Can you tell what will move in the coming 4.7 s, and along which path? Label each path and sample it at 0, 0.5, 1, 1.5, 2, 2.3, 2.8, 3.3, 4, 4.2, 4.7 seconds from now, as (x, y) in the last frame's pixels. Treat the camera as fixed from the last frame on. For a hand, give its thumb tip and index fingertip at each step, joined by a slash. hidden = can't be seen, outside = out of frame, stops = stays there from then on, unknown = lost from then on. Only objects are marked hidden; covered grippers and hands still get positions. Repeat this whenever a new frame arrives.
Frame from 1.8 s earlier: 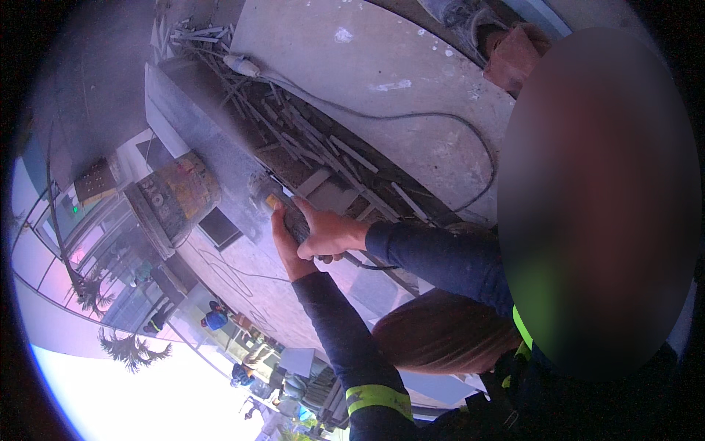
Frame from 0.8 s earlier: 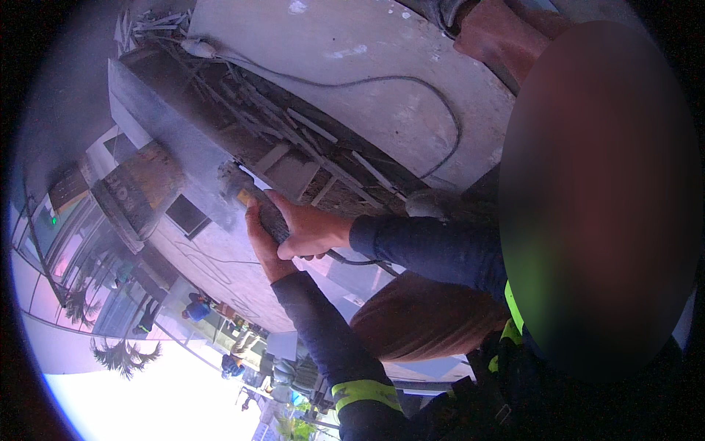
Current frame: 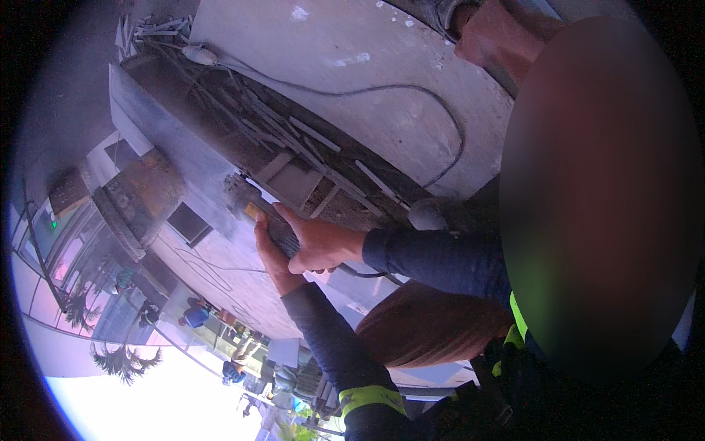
grey corded angle grinder: (266, 214) (260, 206) (254, 203) (249, 197) (260, 204) (261, 208) (264, 211) (253, 202) (252, 206) (262, 207) (264, 214)
left hand: (254, 216)/(274, 205) (253, 209)/(274, 199) (245, 202)/(266, 197) (236, 194)/(260, 190) (249, 204)/(270, 199) (251, 209)/(273, 204) (255, 211)/(275, 204) (242, 202)/(262, 196) (241, 203)/(262, 197) (248, 207)/(270, 200) (253, 213)/(275, 207)
right hand: (301, 266)/(286, 204) (294, 260)/(281, 196) (284, 254)/(275, 192) (277, 247)/(267, 187) (288, 257)/(278, 194) (292, 260)/(279, 199) (297, 260)/(284, 201) (279, 250)/(270, 190) (281, 257)/(268, 196) (285, 258)/(271, 197) (296, 263)/(283, 204)

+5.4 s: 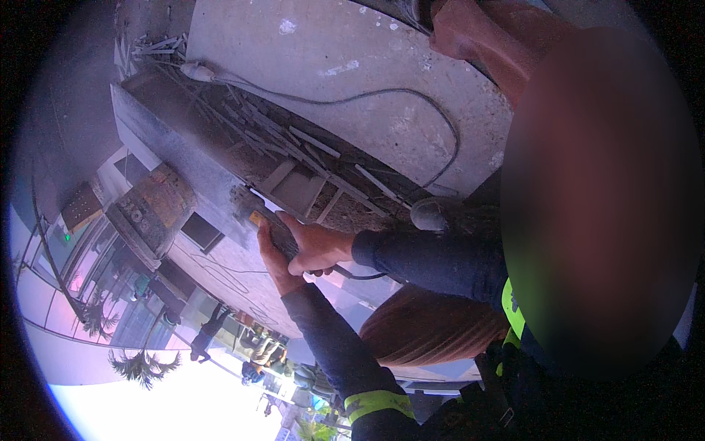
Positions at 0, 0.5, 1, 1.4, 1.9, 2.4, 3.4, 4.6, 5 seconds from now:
left hand: (258, 223)/(280, 215) (250, 213)/(270, 208) (249, 212)/(268, 206) (258, 220)/(280, 216) (265, 227)/(285, 220) (261, 222)/(282, 214) (255, 211)/(274, 209) (268, 227)/(289, 221) (265, 223)/(283, 216)
right hand: (294, 270)/(280, 215) (284, 258)/(276, 203) (286, 261)/(276, 202) (299, 270)/(286, 212) (306, 277)/(294, 217) (300, 270)/(288, 211) (291, 263)/(280, 205) (310, 275)/(296, 218) (306, 273)/(294, 215)

